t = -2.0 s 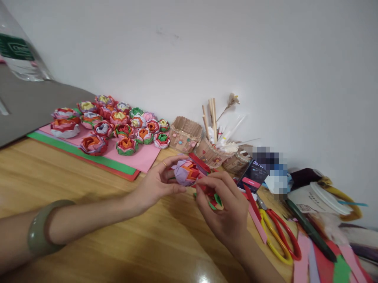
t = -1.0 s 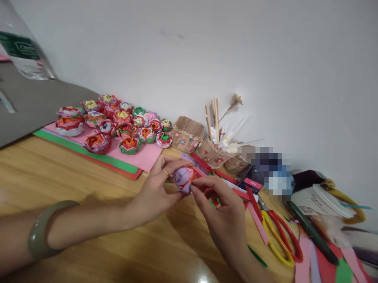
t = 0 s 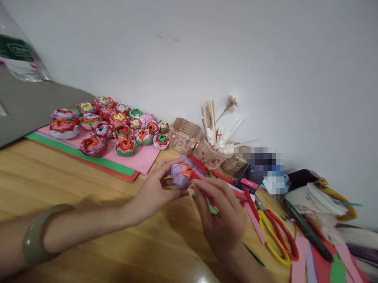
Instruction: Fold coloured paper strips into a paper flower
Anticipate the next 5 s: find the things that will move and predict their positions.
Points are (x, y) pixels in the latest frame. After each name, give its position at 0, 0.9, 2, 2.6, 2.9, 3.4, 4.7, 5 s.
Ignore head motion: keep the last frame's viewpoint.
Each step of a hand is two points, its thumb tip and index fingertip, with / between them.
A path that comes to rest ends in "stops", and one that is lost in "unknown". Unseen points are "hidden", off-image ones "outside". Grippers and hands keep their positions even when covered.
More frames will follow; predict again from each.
lavender and orange paper flower: (182, 175) (186, 174) (188, 177) (188, 178) (188, 176) (188, 179) stops
left hand: (188, 190)/(185, 161) (188, 188)/(187, 155) (187, 189)/(187, 158) (187, 195)/(190, 161) (188, 192)/(190, 161) (188, 198)/(192, 164) (187, 198)/(192, 164) (187, 202)/(192, 164)
right hand: (197, 188)/(191, 183) (196, 183)/(194, 183) (196, 189)/(189, 192) (199, 189)/(192, 189) (196, 188)/(188, 189) (191, 193)/(188, 194) (195, 190)/(190, 194) (193, 194)/(191, 198)

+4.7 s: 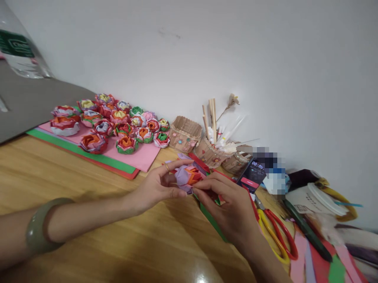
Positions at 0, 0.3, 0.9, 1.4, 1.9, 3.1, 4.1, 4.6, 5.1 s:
lavender and orange paper flower: (188, 178) (190, 179) (190, 179) (190, 178) (191, 180) (185, 171) stops
left hand: (187, 196)/(192, 162) (187, 199)/(192, 162) (187, 200)/(193, 162) (186, 198)/(192, 161) (187, 201)/(193, 165) (185, 181)/(187, 156) (185, 188)/(189, 165) (186, 192)/(190, 159) (186, 191)/(190, 158)
right hand: (195, 188)/(190, 192) (193, 191)/(191, 195) (194, 191)/(189, 197) (197, 187)/(192, 197) (192, 194)/(194, 200) (210, 178)/(199, 173) (201, 186)/(191, 183) (195, 187)/(186, 178) (199, 182)/(192, 181)

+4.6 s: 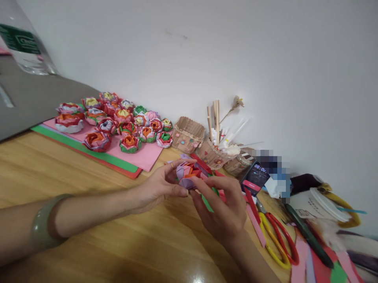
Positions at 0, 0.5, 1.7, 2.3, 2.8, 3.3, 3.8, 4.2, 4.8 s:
lavender and orange paper flower: (188, 175) (189, 175) (190, 175) (191, 178) (190, 176) (191, 178) (192, 180) stops
left hand: (190, 194)/(194, 161) (191, 192)/(195, 159) (190, 191)/(194, 158) (190, 195)/(195, 161) (190, 192)/(194, 157) (191, 195)/(196, 160) (191, 198)/(197, 162) (192, 201)/(197, 164) (190, 197)/(196, 166)
right hand: (199, 188)/(191, 179) (203, 184)/(197, 182) (202, 187)/(193, 185) (199, 186)/(195, 192) (199, 188)/(195, 192) (196, 192)/(194, 197) (198, 195)/(194, 199) (193, 197)/(200, 205) (204, 192)/(196, 188)

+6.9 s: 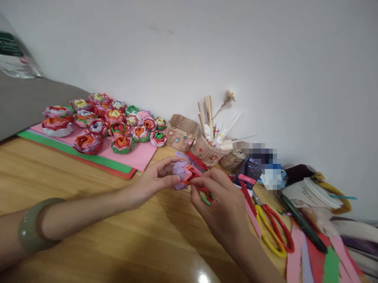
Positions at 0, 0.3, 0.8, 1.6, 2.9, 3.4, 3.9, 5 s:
right hand: (195, 185)/(188, 188) (193, 182)/(184, 188) (196, 182)/(189, 182) (194, 181)/(186, 189) (201, 179)/(191, 173) (192, 182)/(188, 181) (199, 184)/(191, 176) (197, 181)/(191, 180)

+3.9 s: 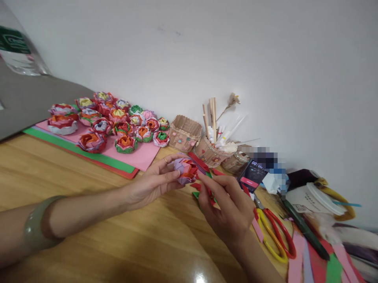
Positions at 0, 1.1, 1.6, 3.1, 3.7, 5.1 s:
lavender and orange paper flower: (186, 171) (188, 174) (188, 175) (186, 174) (187, 174) (189, 180)
left hand: (182, 172)/(186, 156) (185, 181)/(190, 157) (186, 186)/(190, 162) (186, 184)/(189, 163) (187, 184)/(190, 165) (187, 181)/(191, 168)
right hand: (202, 186)/(195, 178) (201, 183)/(195, 183) (194, 184)/(191, 189) (191, 184)/(186, 189) (191, 184)/(188, 191) (191, 187)/(188, 193)

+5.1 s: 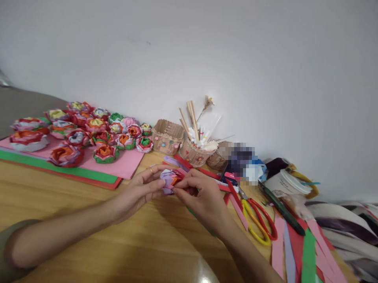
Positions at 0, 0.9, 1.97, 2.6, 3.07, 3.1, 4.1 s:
left hand: (168, 182)/(173, 169) (166, 178)/(172, 168) (165, 180)/(170, 159) stops
right hand: (174, 187)/(172, 194) (175, 188)/(174, 191) (180, 183)/(172, 181) (178, 186)/(173, 186) (177, 187)/(169, 188) (178, 187)/(169, 188) (173, 187)/(172, 186)

